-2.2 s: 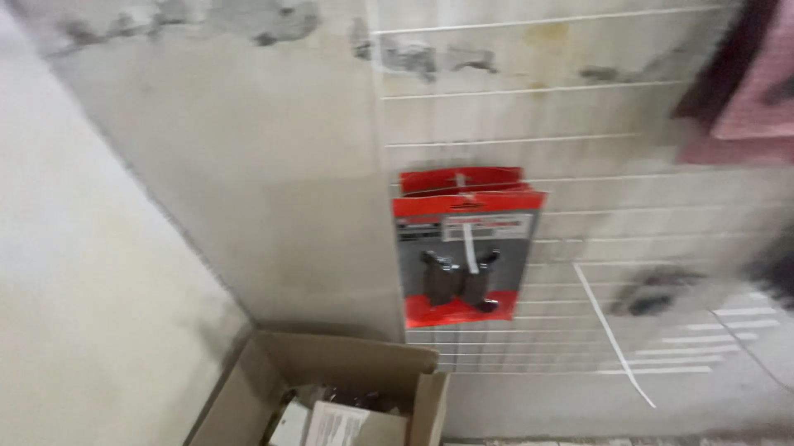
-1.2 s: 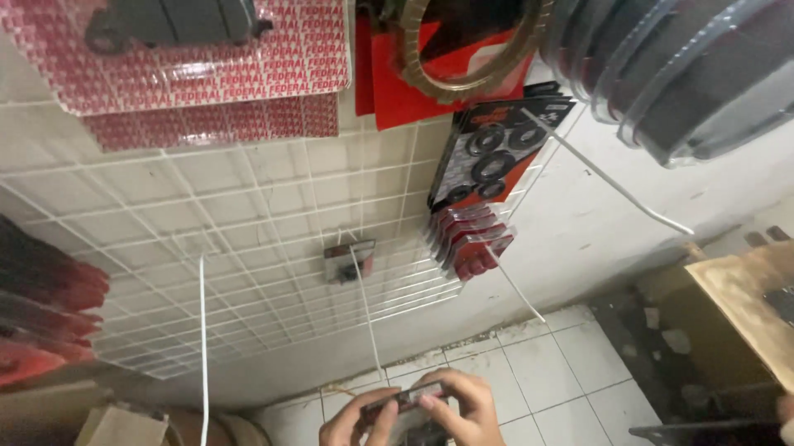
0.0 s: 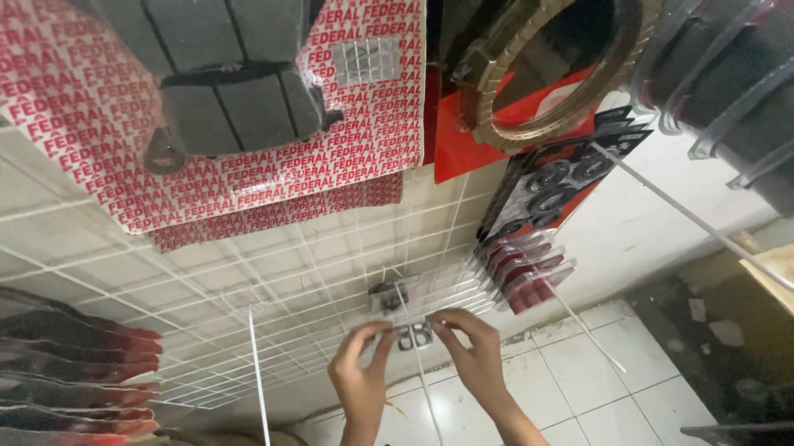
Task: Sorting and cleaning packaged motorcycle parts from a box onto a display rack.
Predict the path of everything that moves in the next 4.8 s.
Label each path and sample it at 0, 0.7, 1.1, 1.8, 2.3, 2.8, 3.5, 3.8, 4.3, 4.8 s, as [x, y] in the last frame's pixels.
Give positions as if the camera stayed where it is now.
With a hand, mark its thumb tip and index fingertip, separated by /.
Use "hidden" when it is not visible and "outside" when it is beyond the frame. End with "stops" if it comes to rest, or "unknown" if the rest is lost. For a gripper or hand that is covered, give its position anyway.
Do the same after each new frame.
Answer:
small clear parts packet with black and red header: [413, 330] [391, 319] [335, 334] hidden hidden hidden hidden hidden hidden hidden
left hand: [395, 337]/[390, 327] [368, 322]/[352, 309] unknown
right hand: [432, 329]/[429, 318] [421, 307]/[425, 290] unknown

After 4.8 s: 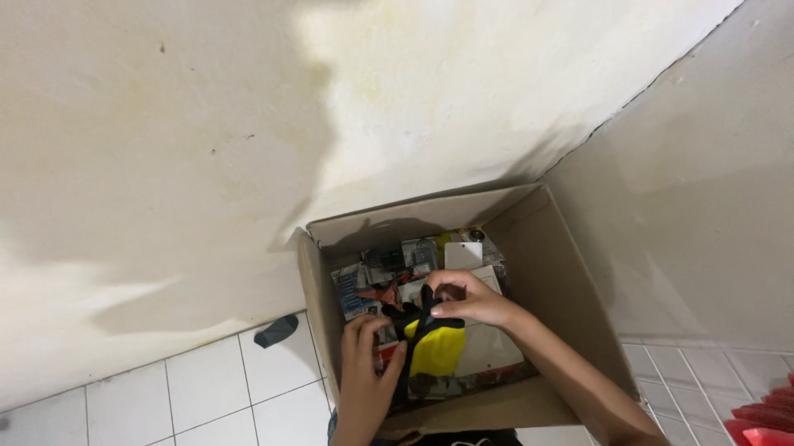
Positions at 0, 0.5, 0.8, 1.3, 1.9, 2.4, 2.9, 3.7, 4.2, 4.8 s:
yellow cloth with black trim: [431, 343] [413, 330] [417, 345] [399, 312] [409, 331] [416, 340] [417, 324] [448, 303] [416, 305] [403, 316]
left hand: [402, 347]/[389, 325] [397, 345]/[385, 343] [400, 341]/[389, 331] [392, 336]/[390, 331] [395, 337]/[395, 332] [400, 345]/[392, 334] [422, 355]/[410, 336] [399, 342]/[392, 331] [401, 336]/[378, 314] [395, 333]/[387, 308]
right hand: [433, 313]/[432, 306] [439, 318]/[440, 310] [424, 326]/[425, 310] [428, 317]/[431, 308] [414, 339]/[422, 326] [412, 331]/[424, 322] [430, 317]/[434, 315] [517, 233]/[519, 225] [450, 263]/[456, 266] [414, 347]/[398, 345]

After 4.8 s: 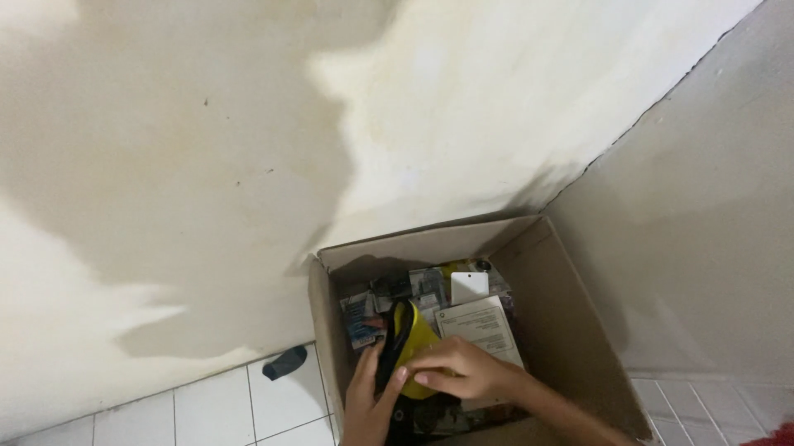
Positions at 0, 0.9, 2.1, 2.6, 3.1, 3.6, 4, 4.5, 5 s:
yellow cloth with black trim: [409, 349] [420, 357] [462, 312] [475, 328] [467, 340] [457, 342] [427, 389] [423, 375] [462, 331]
metal ring in white, orange and black package: hidden hidden [412, 350] hidden hidden hidden hidden hidden [407, 334]
left hand: [402, 367]/[395, 343] [396, 371]/[382, 349] [402, 378]/[397, 345] [398, 345]/[400, 325] [396, 344]/[402, 328] [393, 341]/[398, 325] [381, 331]/[389, 319] [382, 331]/[391, 320] [388, 335]/[405, 314]
right hand: [419, 380]/[403, 378] [463, 305]/[424, 283] [482, 306]/[465, 285] [470, 304]/[474, 314] [448, 324]/[444, 292] [437, 324]/[440, 311] [399, 383]/[401, 370] [396, 360]/[406, 360] [426, 303]/[424, 303]

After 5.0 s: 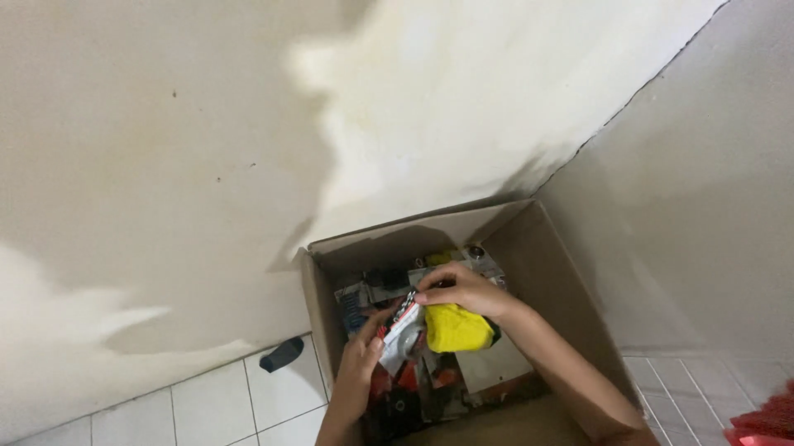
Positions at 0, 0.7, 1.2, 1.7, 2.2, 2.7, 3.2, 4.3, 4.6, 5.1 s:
yellow cloth with black trim: [458, 328] [410, 314] [395, 335] [406, 336] [432, 294] [430, 303] [408, 336] [415, 320] [407, 344] [378, 380]
metal ring in white, orange and black package: [401, 334] [383, 316] [374, 316] [383, 326] [401, 336] [406, 341] [411, 354] [376, 335] [365, 346] [362, 346]
left hand: [381, 337]/[399, 313] [377, 331]/[384, 328] [365, 330]/[372, 318] [373, 337]/[378, 327] [382, 338]/[386, 304] [387, 345]/[389, 314] [394, 355]/[389, 304] [363, 346]/[359, 324] [353, 365]/[368, 323] [324, 343]/[359, 295]
right hand: [421, 301]/[418, 300] [410, 327]/[403, 299] [413, 346]/[382, 321] [410, 346]/[394, 330] [438, 309]/[420, 289] [435, 318]/[415, 293] [414, 341]/[398, 334] [422, 328]/[407, 302] [416, 351]/[395, 324] [379, 391]/[369, 360]

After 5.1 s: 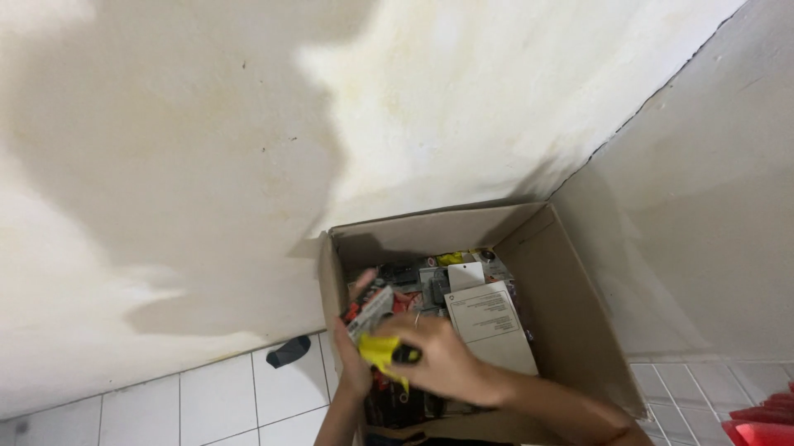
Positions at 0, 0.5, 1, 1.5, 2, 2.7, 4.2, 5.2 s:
yellow cloth with black trim: [387, 354] [397, 311] [388, 316] [383, 367] [389, 332] [397, 326] [400, 349] [402, 339]
metal ring in white, orange and black package: [372, 321] [379, 337] [372, 336] [368, 329] [367, 323] [368, 320] [375, 332] [379, 332]
left hand: [336, 317]/[370, 276] [345, 322]/[380, 330] [335, 316]/[359, 308] [326, 312]/[374, 278] [328, 310]/[366, 300] [334, 309]/[369, 286] [333, 315]/[380, 284] [344, 314]/[385, 292]
right hand: [387, 365]/[379, 334] [396, 316]/[391, 283] [404, 328]/[382, 299] [402, 369]/[367, 369] [412, 337]/[383, 320] [422, 342]/[397, 316] [408, 361]/[396, 336] [402, 353]/[400, 325]

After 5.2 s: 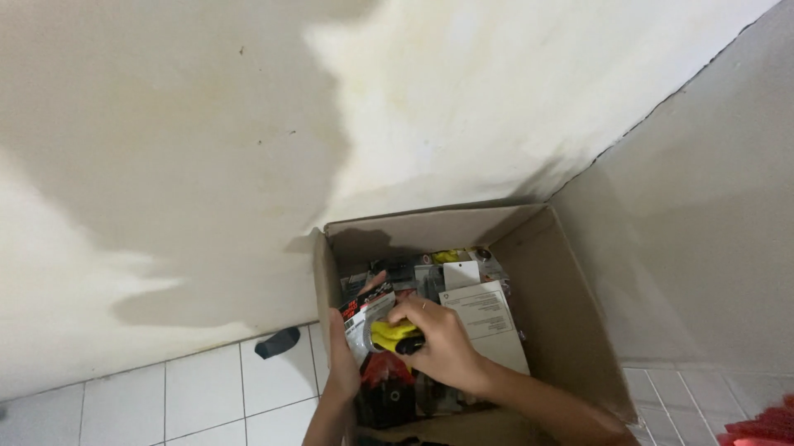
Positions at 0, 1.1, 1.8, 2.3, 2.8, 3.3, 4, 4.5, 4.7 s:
yellow cloth with black trim: [396, 336] [412, 323] [413, 309] [398, 347] [397, 318] [377, 349] [407, 349] [396, 329] [403, 314]
metal ring in white, orange and black package: [371, 327] [390, 353] [384, 339] [362, 328] [361, 329] [356, 326] [377, 332] [384, 346] [379, 339]
left hand: [336, 308]/[379, 285] [365, 314]/[397, 318] [358, 309]/[384, 278] [320, 313]/[356, 280] [310, 319]/[359, 276] [315, 314]/[367, 281] [335, 307]/[392, 282] [351, 310]/[382, 311] [328, 307]/[382, 283]
right hand: [395, 350]/[394, 322] [405, 325]/[404, 294] [418, 324]/[414, 297] [407, 364]/[396, 330] [393, 328]/[396, 306] [401, 369]/[378, 350] [427, 365]/[406, 344] [397, 347]/[392, 322] [409, 327]/[403, 305]

